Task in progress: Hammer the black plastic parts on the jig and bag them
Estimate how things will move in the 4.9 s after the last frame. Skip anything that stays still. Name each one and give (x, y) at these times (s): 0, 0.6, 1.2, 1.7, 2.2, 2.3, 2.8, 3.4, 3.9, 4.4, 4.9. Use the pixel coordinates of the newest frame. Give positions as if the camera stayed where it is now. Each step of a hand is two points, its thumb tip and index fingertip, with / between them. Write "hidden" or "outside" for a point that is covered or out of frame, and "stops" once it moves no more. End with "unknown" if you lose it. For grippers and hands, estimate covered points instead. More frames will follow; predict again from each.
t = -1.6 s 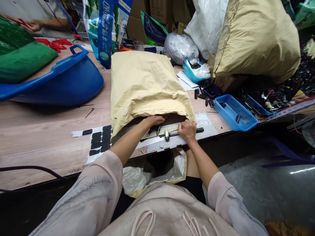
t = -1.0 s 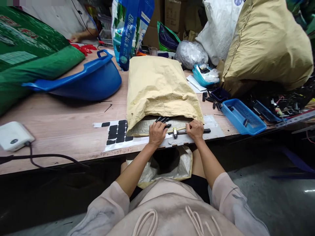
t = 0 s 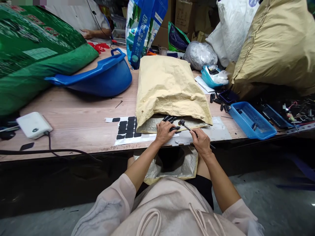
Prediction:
small metal hammer with black grip: (195, 134) (192, 136) (198, 127) (198, 127) (197, 127) (197, 126) (198, 127) (192, 133) (189, 134) (198, 126) (198, 126)
black plastic part: (174, 128) (173, 128) (175, 128) (180, 162) hidden hidden hidden hidden hidden hidden hidden
black plastic part: hidden hidden hidden (168, 123) (168, 122) (167, 122) (171, 126) (171, 126) (171, 127) (172, 127) (181, 158)
left hand: (175, 130)/(175, 128) (175, 130)/(175, 128) (175, 130)/(175, 128) (179, 163)/(179, 162) (169, 126)/(168, 125) (168, 124)/(167, 123) (172, 128)/(172, 125) (173, 128)/(173, 125) (173, 128)/(173, 125) (173, 129)/(173, 126) (181, 157)/(182, 155)
right hand: (191, 131)/(190, 132) (187, 131)/(186, 133) (193, 125)/(193, 124) (192, 125)/(193, 124) (192, 124)/(193, 124) (192, 124)/(193, 124) (193, 124)/(193, 125) (188, 128)/(186, 130) (184, 128)/(183, 130) (193, 124)/(193, 124) (192, 124)/(192, 124)

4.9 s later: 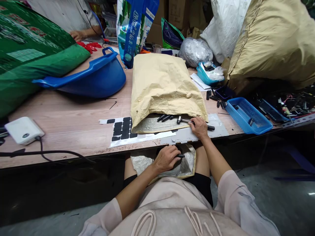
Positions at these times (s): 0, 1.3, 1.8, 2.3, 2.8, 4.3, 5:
small metal hammer with black grip: (195, 124) (194, 124) (196, 124) (191, 127) (187, 129) (195, 124) (197, 123)
black plastic part: (161, 118) (169, 124) (170, 125) (169, 124) (169, 124) hidden hidden
black plastic part: (166, 119) (166, 119) (166, 119) (166, 119) (166, 119) (166, 119) (174, 118)
left hand: (179, 156)/(180, 154) (167, 125)/(169, 123) (170, 127)/(171, 124) (169, 127)/(171, 124) (169, 127)/(169, 122) (174, 161)/(176, 158) (173, 120)/(172, 120)
right hand: (189, 122)/(189, 121) (189, 122)/(190, 122) (190, 121)/(189, 122) (186, 123)/(184, 125) (181, 125)/(180, 126) (189, 122)/(189, 121) (191, 120)/(191, 121)

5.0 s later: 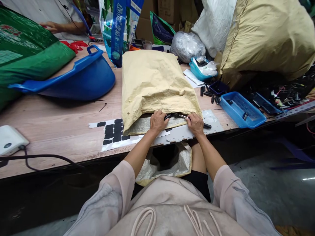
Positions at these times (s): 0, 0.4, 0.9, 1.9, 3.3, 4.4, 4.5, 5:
small metal hammer with black grip: (193, 121) (194, 121) (188, 123) (190, 121) (189, 121) (189, 121) (188, 122) (182, 123)
black plastic part: (167, 117) (167, 123) (166, 123) (167, 123) (172, 145) hidden hidden hidden
black plastic part: (159, 117) (159, 117) (159, 117) (159, 117) (159, 117) (163, 122) stops
left hand: (168, 119)/(167, 118) (165, 126)/(165, 123) (165, 126)/(165, 123) (166, 126)/(166, 123) (170, 148)/(171, 147) (164, 123)/(164, 121) stops
right hand: (186, 118)/(186, 118) (187, 117)/(187, 118) (182, 120)/(181, 121) (184, 117)/(183, 119) (183, 119)/(183, 119) (183, 118)/(183, 119) (182, 119)/(181, 120) (175, 120)/(176, 122)

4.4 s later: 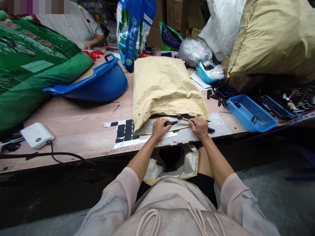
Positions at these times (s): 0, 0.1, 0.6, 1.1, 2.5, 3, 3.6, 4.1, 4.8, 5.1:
small metal hammer with black grip: (195, 123) (194, 124) (188, 125) (195, 122) (197, 123) (197, 123) (202, 122) (201, 122) (202, 123) (196, 124)
black plastic part: (171, 123) (171, 123) (171, 123) (172, 124) (178, 142) (170, 157) hidden hidden hidden hidden
left hand: (170, 125)/(170, 123) (170, 125)/(171, 123) (170, 126)/(170, 124) (171, 126)/(171, 124) (177, 145)/(178, 143) (171, 161)/(172, 160) (169, 122)/(169, 120) (171, 106)/(172, 105) (171, 126)/(170, 124) (171, 127)/(171, 124)
right hand: (189, 120)/(189, 121) (188, 121)/(187, 122) (182, 122)/(182, 124) (188, 119)/(187, 121) (192, 120)/(191, 120) (192, 120)/(191, 120) (194, 117)/(194, 117) (196, 117)/(195, 118) (194, 118)/(194, 119) (190, 121)/(190, 122)

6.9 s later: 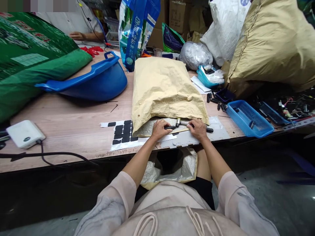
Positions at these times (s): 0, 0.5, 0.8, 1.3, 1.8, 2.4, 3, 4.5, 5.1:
black plastic part: (170, 127) (178, 162) hidden hidden hidden hidden hidden hidden hidden
left hand: (171, 130)/(171, 127) (179, 163)/(180, 162) (171, 165)/(173, 163) (167, 133)/(168, 133) (165, 117)/(167, 114) (179, 116)/(177, 112) (171, 128)/(171, 125) (174, 128)/(172, 126) (173, 130)/(172, 128)
right hand: (188, 125)/(188, 125) (188, 125)/(188, 125) (188, 125)/(188, 125) (188, 124)/(188, 125) (193, 120)/(193, 121) (193, 120)/(193, 121) (192, 121)/(191, 123) (184, 125)/(184, 127) (189, 125)/(190, 126)

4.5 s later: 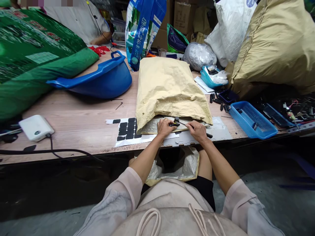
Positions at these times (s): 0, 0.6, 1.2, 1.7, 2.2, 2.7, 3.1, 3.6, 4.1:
black plastic part: (174, 125) (174, 126) (178, 159) hidden hidden hidden hidden hidden hidden
left hand: (176, 127)/(175, 125) (175, 129)/(174, 127) (179, 161)/(179, 160) (174, 133)/(175, 133) (176, 112)/(175, 109) (174, 121)/(174, 119) (172, 127)/(172, 124) stops
right hand: (186, 124)/(186, 126) (191, 124)/(192, 125) (191, 124)/(192, 125) (192, 123)/(192, 124) (193, 123)/(193, 124) (191, 125)/(191, 127) (191, 125)/(191, 127) (190, 123)/(190, 126) (185, 124)/(185, 126)

